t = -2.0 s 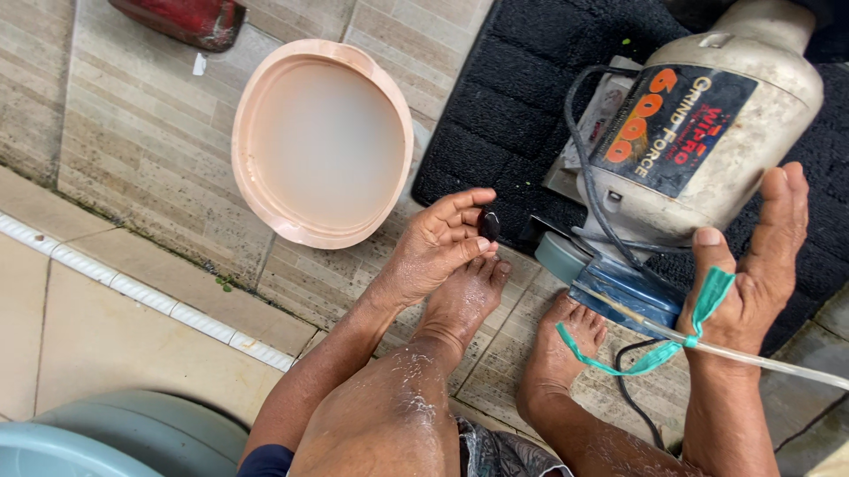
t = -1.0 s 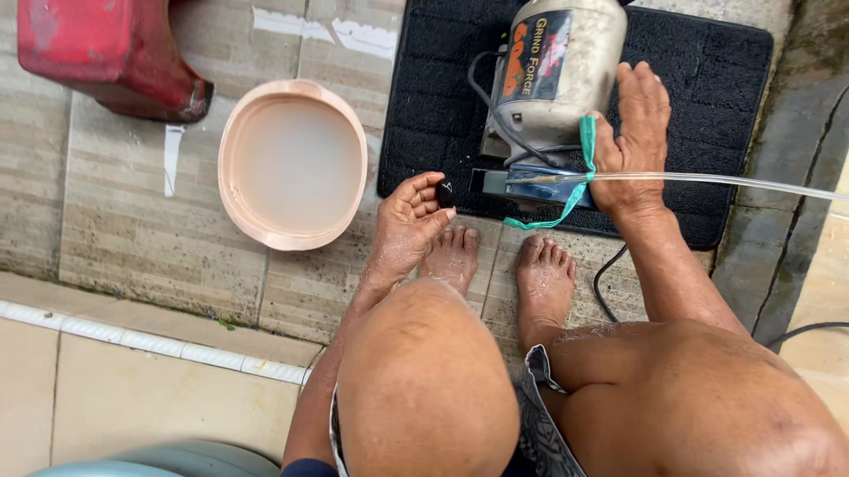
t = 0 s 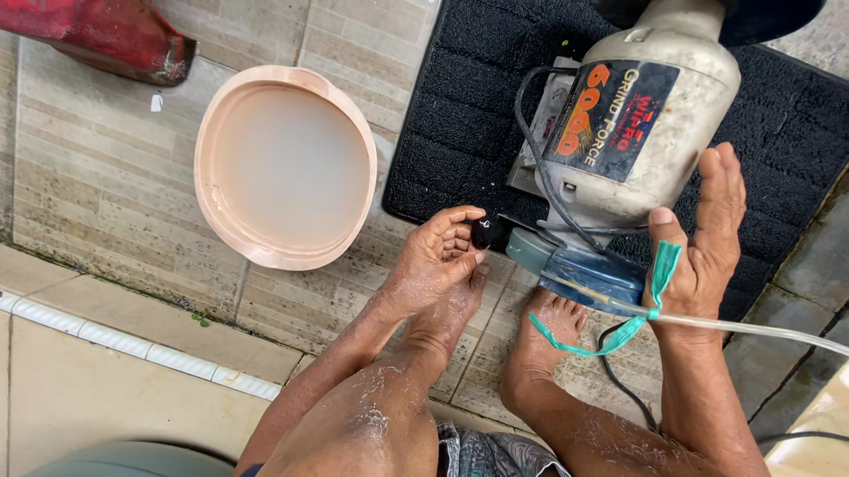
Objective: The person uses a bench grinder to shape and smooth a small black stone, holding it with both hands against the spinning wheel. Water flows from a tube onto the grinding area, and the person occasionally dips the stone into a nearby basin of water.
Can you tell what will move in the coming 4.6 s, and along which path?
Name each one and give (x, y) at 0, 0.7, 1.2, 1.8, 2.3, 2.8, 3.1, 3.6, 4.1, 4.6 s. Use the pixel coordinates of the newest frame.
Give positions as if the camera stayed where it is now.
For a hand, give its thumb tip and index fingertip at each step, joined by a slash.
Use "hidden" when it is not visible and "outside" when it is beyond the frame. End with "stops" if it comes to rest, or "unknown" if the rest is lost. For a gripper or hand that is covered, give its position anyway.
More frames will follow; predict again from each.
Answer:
small black oval stone: (482, 233) (485, 236) (470, 243) (457, 257) (456, 255) (460, 252) (469, 232) (484, 234) (484, 227) (502, 217)
left hand: (481, 256)/(480, 214) (487, 268)/(479, 216) (470, 264)/(472, 221) (450, 249)/(456, 233) (452, 269)/(449, 220) (452, 259)/(458, 224) (455, 227)/(472, 222) (476, 237)/(490, 220) (480, 238)/(489, 206) (501, 236)/(502, 200)

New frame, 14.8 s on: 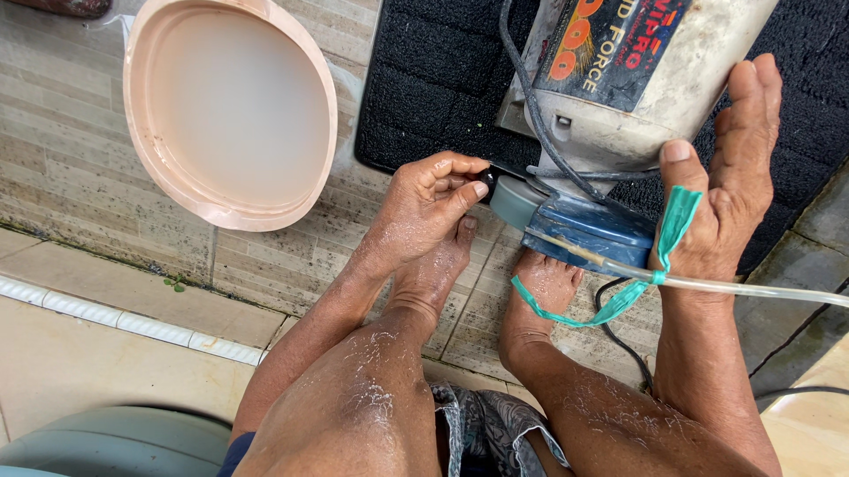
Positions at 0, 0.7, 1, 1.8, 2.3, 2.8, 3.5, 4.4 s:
small black oval stone: (486, 182) (486, 183) (486, 184) (466, 180) (462, 179) (481, 178) (486, 178) (487, 184)
left hand: (483, 188)/(489, 169) (483, 193)/(494, 171) (481, 193)/(495, 173) (444, 164)/(472, 160) (444, 176)/(471, 157) (475, 188)/(485, 162) (483, 189)/(491, 163) (486, 196)/(491, 174)
right hand: (675, 150)/(745, 74) (674, 152)/(749, 75) (675, 149)/(749, 74) (677, 148)/(748, 74) (726, 149)/(761, 75) (732, 151)/(762, 74) (722, 149)/(759, 75) (709, 146)/(759, 74)

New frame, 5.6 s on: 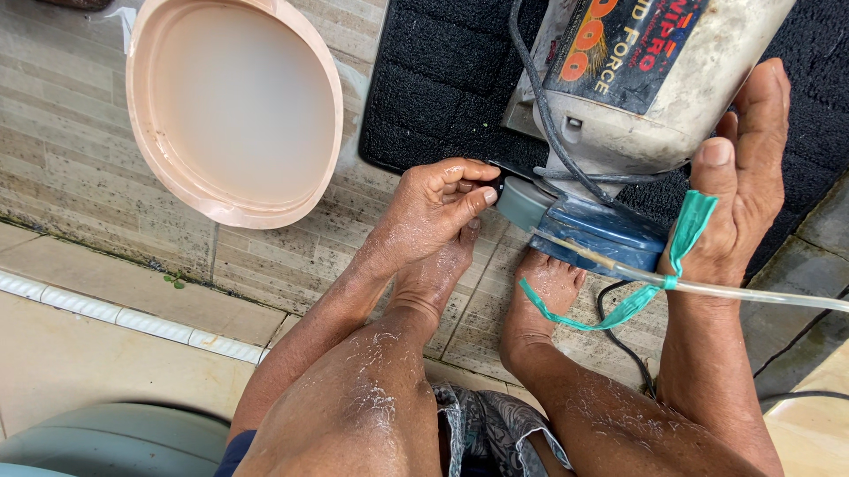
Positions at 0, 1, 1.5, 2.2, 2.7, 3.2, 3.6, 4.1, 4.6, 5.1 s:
small black oval stone: (494, 186) (494, 182) (494, 184) (492, 181) (494, 181) (493, 186) (479, 183) (472, 180) (472, 180) (479, 176)
left hand: (492, 194)/(499, 174) (491, 192)/(495, 174) (490, 195)/(498, 177) (487, 188)/(492, 168) (491, 192)/(497, 173) (488, 197)/(499, 178) (469, 191)/(484, 168) (452, 160)/(477, 163) (459, 182)/(481, 158) (470, 184)/(481, 157)

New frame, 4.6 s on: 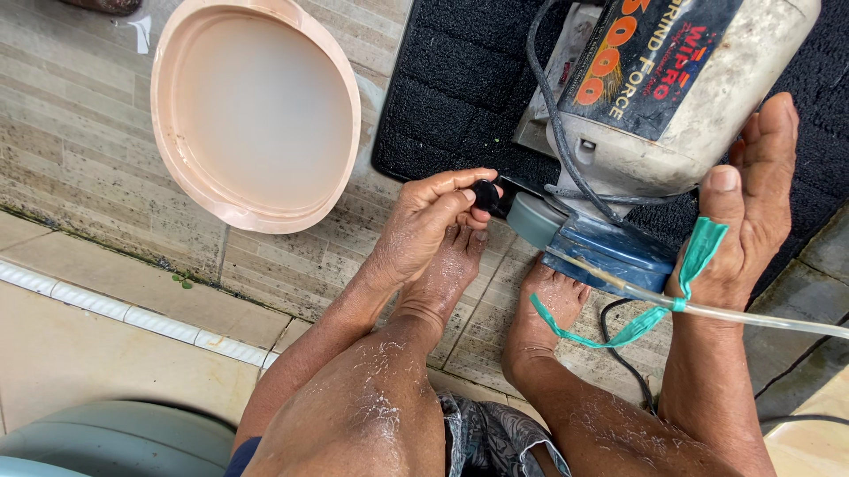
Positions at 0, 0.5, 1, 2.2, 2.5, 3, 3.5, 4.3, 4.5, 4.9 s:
small black oval stone: (484, 195) (491, 191) (503, 197) (504, 202) (505, 201) (504, 202) (501, 197) (504, 203) (504, 204) (428, 158)
left hand: (471, 196)/(493, 174) (481, 199)/(493, 173) (498, 207)/(503, 182) (499, 213)/(509, 192) (498, 213)/(512, 192) (498, 211)/(512, 192) (495, 208)/(502, 181) (497, 213)/(511, 193) (497, 212)/(511, 192) (427, 174)/(431, 137)

